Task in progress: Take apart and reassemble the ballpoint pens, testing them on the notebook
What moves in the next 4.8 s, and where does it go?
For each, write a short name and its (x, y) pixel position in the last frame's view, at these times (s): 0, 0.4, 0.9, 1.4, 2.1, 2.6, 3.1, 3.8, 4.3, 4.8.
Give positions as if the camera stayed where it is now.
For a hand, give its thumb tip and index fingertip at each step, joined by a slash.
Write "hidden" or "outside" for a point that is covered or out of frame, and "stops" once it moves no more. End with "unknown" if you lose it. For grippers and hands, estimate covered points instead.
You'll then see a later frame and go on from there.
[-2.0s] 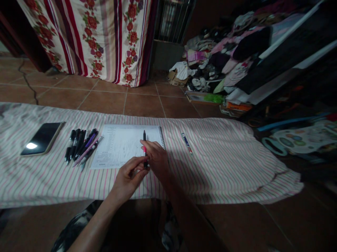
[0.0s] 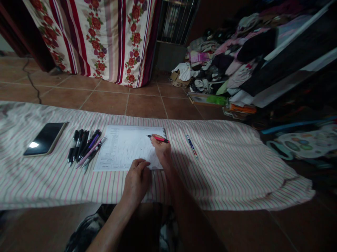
red and black ballpoint pen: (158, 139) (161, 139) (158, 139) (160, 139) (161, 138) (165, 139) (190, 136) (216, 142) (200, 146) (195, 147)
right hand: (153, 137)/(151, 136) (155, 136)/(153, 134) (153, 138)/(150, 137) (155, 136)/(153, 134) (155, 137)/(152, 138) (159, 136)/(157, 135) (185, 133)/(183, 131) (207, 142)/(213, 141) (196, 147)/(201, 146) (195, 147)/(197, 149)

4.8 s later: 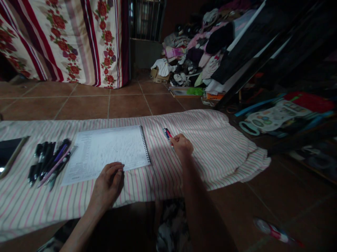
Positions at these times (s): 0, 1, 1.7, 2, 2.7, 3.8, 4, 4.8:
left hand: (122, 170)/(124, 168) (121, 170)/(124, 168) (119, 171)/(125, 168) (109, 175)/(116, 171) (64, 167)/(68, 161) (63, 165)/(65, 160) (64, 164)/(66, 160) (65, 163)/(67, 160)
right hand: (172, 138)/(175, 140) (172, 139)/(173, 140) (163, 133)/(164, 132) (140, 138)/(139, 136) (136, 137)/(135, 138) stops

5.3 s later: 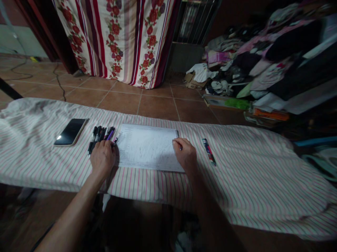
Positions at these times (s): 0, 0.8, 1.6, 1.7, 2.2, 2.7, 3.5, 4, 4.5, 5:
light pink ballpoint pen: (111, 146) (110, 146) (116, 145) (116, 145) (118, 147) (118, 147) (114, 138) (125, 139) (138, 142) (154, 145)
left hand: (112, 147)/(112, 145) (113, 143)/(111, 142) (115, 141)/(112, 139) (116, 142)/(114, 140) (113, 144)/(116, 142) (120, 146)/(119, 145) (117, 138)/(115, 139) (125, 141)/(125, 139) (139, 144)/(138, 141) (148, 149)/(148, 149)
right hand: (175, 142)/(172, 142) (174, 141)/(171, 142) (173, 142)/(170, 142) (173, 141)/(170, 142) (173, 141)/(170, 142) (173, 142)/(170, 142) (169, 142)/(166, 142) (151, 145)/(150, 141) (149, 144)/(148, 143) (155, 141)/(155, 140)

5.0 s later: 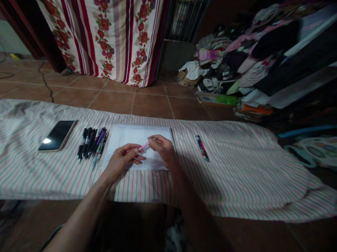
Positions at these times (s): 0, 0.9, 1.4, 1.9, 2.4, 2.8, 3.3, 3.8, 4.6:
left hand: (140, 150)/(141, 149) (138, 152)/(139, 148) (139, 152)/(141, 150) (140, 153)/(142, 153) (138, 151)/(140, 151) (138, 152)/(140, 152) (142, 152)/(144, 155) (144, 153)/(145, 152) (143, 154)/(144, 157)
right hand: (148, 140)/(148, 140) (145, 142)/(146, 144) (146, 143)/(146, 146) (146, 144)/(147, 146) (145, 143)/(144, 145) (145, 144)/(146, 147) (147, 144)/(147, 146) stops

